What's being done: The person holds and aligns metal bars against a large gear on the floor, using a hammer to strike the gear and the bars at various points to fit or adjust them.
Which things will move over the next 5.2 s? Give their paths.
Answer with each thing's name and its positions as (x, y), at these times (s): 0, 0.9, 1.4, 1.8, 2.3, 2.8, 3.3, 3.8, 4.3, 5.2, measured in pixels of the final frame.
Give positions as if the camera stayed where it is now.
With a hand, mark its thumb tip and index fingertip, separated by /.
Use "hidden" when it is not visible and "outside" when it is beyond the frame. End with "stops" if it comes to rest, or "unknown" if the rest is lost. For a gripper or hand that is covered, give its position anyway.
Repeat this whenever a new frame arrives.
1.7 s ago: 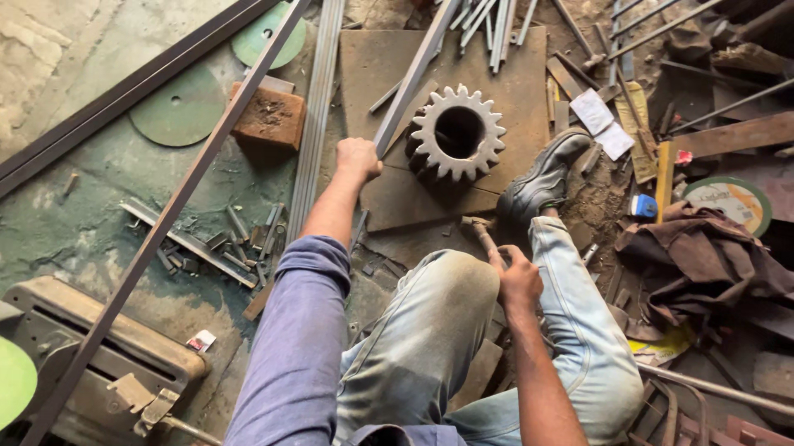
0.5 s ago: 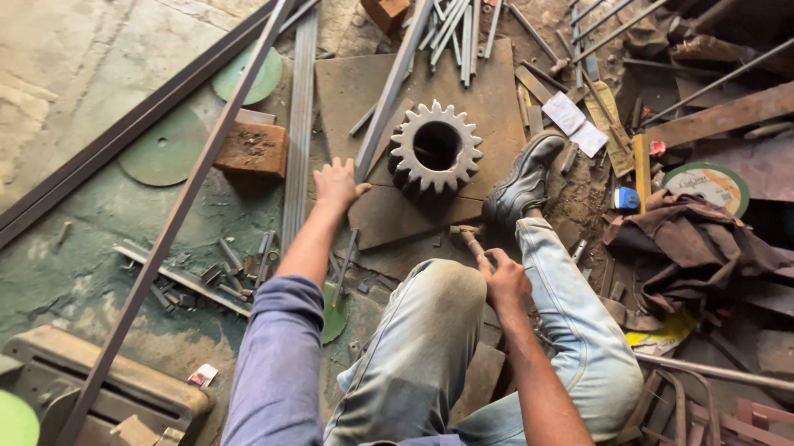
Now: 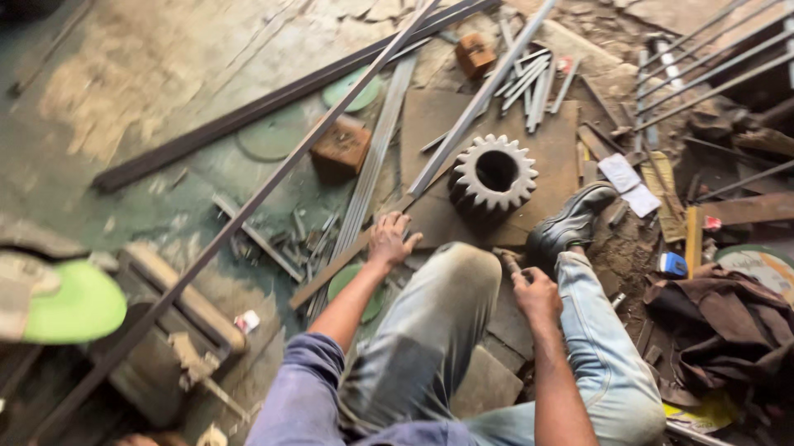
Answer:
long dark steel angle bar: (298, 95) (298, 95) (267, 62) (278, 89) (279, 89) (287, 49) (371, 75) (385, 79) (383, 149) (399, 127)
long-handled hammer: (516, 273) (533, 269) (551, 288) (544, 285) (534, 276) (528, 274) (522, 252) (535, 275) (541, 280) (541, 280)
left hand: (421, 238)/(409, 217) (289, 114)/(261, 95) (276, 119)/(258, 123) (288, 142)/(274, 152) (283, 145)/(272, 152) (285, 107)/(265, 119) (358, 162)/(352, 161) (335, 223)/(331, 221) (322, 316)/(321, 306) (319, 341)/(319, 314)
right hand: (515, 273)/(524, 270) (562, 285)/(563, 279) (585, 308)/(584, 303) (579, 306)/(578, 299) (564, 296)/(563, 290) (554, 298)/(556, 290) (541, 270)/(544, 268) (557, 303)/(559, 282) (408, 134)/(414, 142) (387, 155)/(397, 159)

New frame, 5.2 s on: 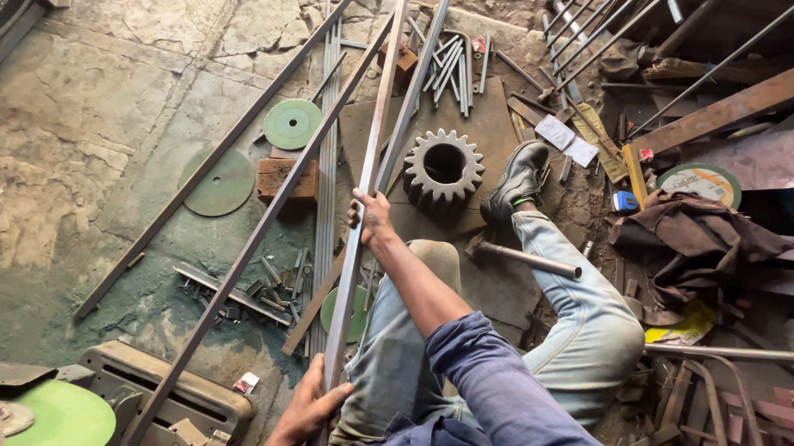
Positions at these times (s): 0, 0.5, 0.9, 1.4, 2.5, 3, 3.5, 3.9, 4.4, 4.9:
long dark steel angle bar: (368, 173) (359, 180) (362, 174) (416, 156) (623, 148) (605, 157) (445, 181) (425, 190) (439, 153) (429, 175)
long-handled hammer: (524, 258) (524, 258) (524, 258) (524, 258) hidden hidden (525, 256) (519, 253) (520, 253) (521, 238)
left hand: (349, 386)/(340, 361) (324, 418)/(317, 381) (316, 389)/(306, 351) (362, 334)/(360, 313) (582, 155)/(610, 117) (601, 166)/(624, 132) (434, 233)/(432, 233) (406, 263)/(383, 250) (424, 228)/(413, 198) (393, 256)/(391, 225)
right hand: (354, 191)/(364, 192) (339, 222)/(350, 216) (346, 203)/(356, 195) (400, 178)/(406, 165) (550, 181)/(568, 158) (548, 162)/(564, 136) (539, 262)/(548, 242) (544, 274)/(540, 254) (549, 277)/(550, 265) (547, 262)/(551, 264)

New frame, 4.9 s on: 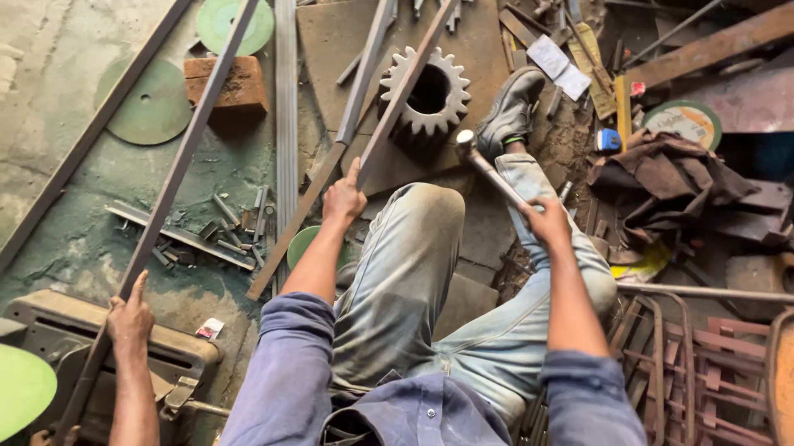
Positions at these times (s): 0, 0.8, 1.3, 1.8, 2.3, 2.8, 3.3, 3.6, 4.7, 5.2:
long dark steel angle bar: (402, 97) (403, 105) (429, 56) (425, 52) (426, 61) (418, 81) (398, 105) (400, 106) (387, 108) (398, 104)
long-handled hammer: (499, 182) (488, 99) (423, 148) (454, 164) (452, 159) (453, 167) (558, 103) (612, 25) (456, 149) (453, 149)
left hand: (356, 192)/(355, 155) (349, 211)/(350, 182) (348, 216)/(346, 186) (341, 215)/(339, 182) (364, 199)/(334, 169) (377, 171)/(376, 138) (344, 219)/(339, 183) (334, 236)/(333, 200) (361, 191)/(354, 166) (366, 166)/(370, 190)
right hand: (521, 208)/(524, 209) (483, 122)/(488, 116) (440, 197)/(448, 201) (459, 203)/(467, 221) (455, 200)/(462, 216) (457, 207)/(457, 225) (538, 162)/(524, 166) (535, 103)/(528, 97) (457, 196)/(471, 197) (455, 189)/(468, 194)

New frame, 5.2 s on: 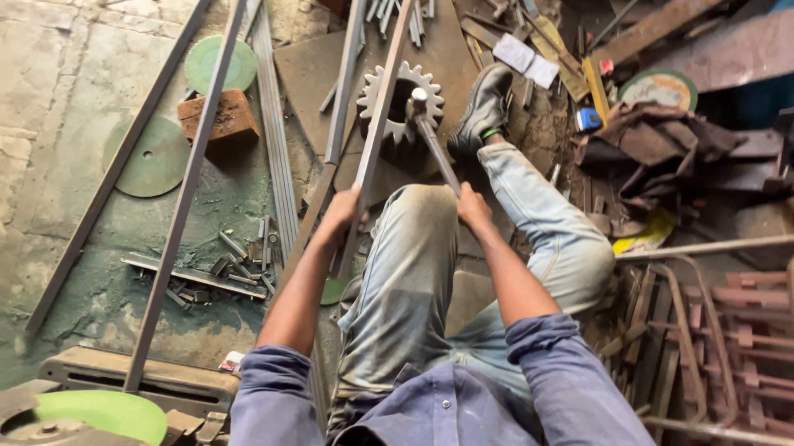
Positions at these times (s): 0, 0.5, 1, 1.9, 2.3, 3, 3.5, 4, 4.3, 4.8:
long dark steel angle bar: (378, 121) (565, 67) (624, 78) (544, 50) (597, 33) (395, 103) (374, 142) (384, 89) (384, 93) (383, 99)
long-handled hammer: (438, 152) (431, 139) (432, 139) (428, 127) (430, 133) (440, 148) (440, 156) (458, 145) (539, 35) (440, 49)
left hand: (360, 183)/(369, 205) (547, 81)/(554, 14) (616, 55)/(596, 10) (525, 25)/(574, 17) (557, 22)/(578, 41) (404, 152)/(395, 151) (384, 197)/(346, 171) (372, 186)/(358, 162) (370, 183)/(361, 160) (369, 193)/(360, 170)
right hand: (448, 191)/(462, 193) (447, 190)/(457, 174) (447, 187)/(451, 180) (457, 186)/(464, 195) (453, 191)/(464, 194) (449, 182)/(461, 196) (449, 198)/(456, 205) (471, 189)/(467, 193) (511, 101)/(490, 103) (450, 91)/(449, 111)

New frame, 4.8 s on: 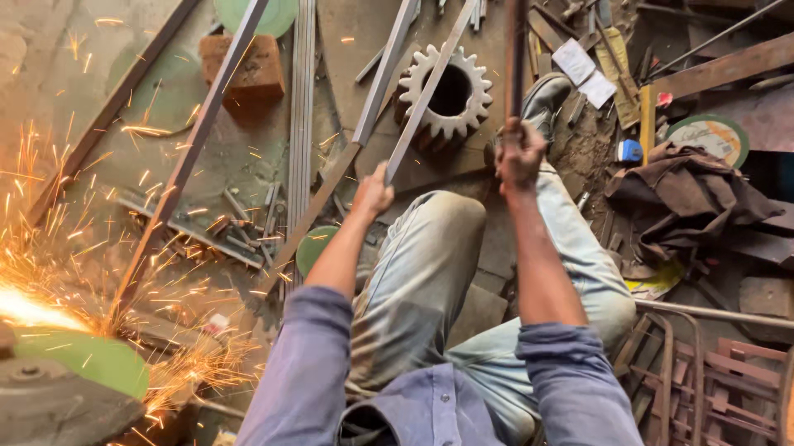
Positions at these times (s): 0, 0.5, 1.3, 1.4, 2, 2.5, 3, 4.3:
long dark steel angle bar: (428, 92) (421, 114) (443, 58) (434, 76) (484, 179) (655, 263) outside (580, 181)
long-handled hammer: (515, 68) (469, 117) (484, 187) (480, 188) (479, 193) (493, 226) (472, 210) (482, 233)
left hand: (388, 191)/(384, 164) (369, 230)/(369, 204) (398, 189)/(380, 166) (386, 212)/(372, 189) (398, 304)/(441, 252) (618, 423)/(646, 262) outside/(792, 214) (564, 164)/(602, 176)
right hand: (512, 119)/(503, 139) (480, 158)/(489, 171) (492, 228)/(499, 233) (490, 229)/(499, 233) (484, 231)/(493, 233) (548, 257)/(567, 240) (534, 230)/(544, 235) (480, 237)/(477, 249)

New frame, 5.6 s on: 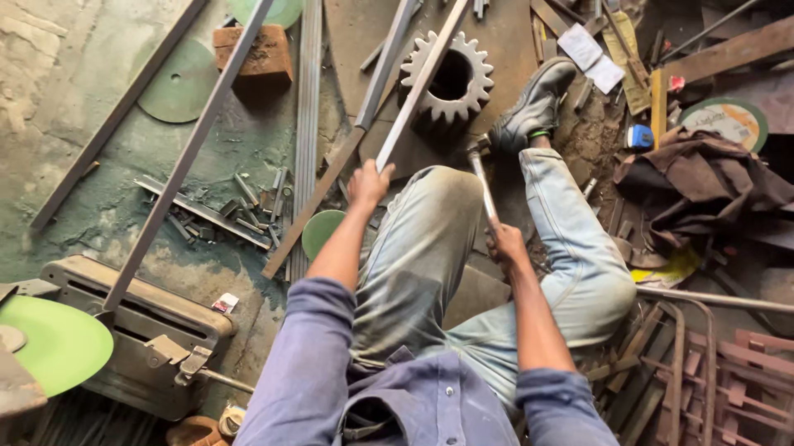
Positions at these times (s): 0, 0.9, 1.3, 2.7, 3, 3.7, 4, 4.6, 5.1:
long dark steel angle bar: (419, 87) (421, 82) (457, 9) (685, 244) outside (741, 231) (565, 203) (402, 107) (419, 92)
long-handled hammer: (486, 193) (476, 107) (472, 160) (469, 164) (469, 172) (467, 152) (487, 216) (562, 121) (655, 12)
left hand: (392, 166)/(376, 168) (376, 190)/(360, 190) (407, 144)/(389, 138) (671, 303)/(723, 170) (793, 245)/outside (728, 239)/(770, 132) (541, 231)/(586, 178) (338, 249)/(332, 225) (381, 176)/(373, 191)
right hand: (493, 217)/(488, 232) (472, 159)/(480, 166) (480, 206)/(491, 204) (469, 218)/(484, 208) (473, 211)/(484, 198) (465, 222)/(480, 213) (472, 219)/(482, 217) (526, 204)/(532, 198) (627, 49)/(622, 12)

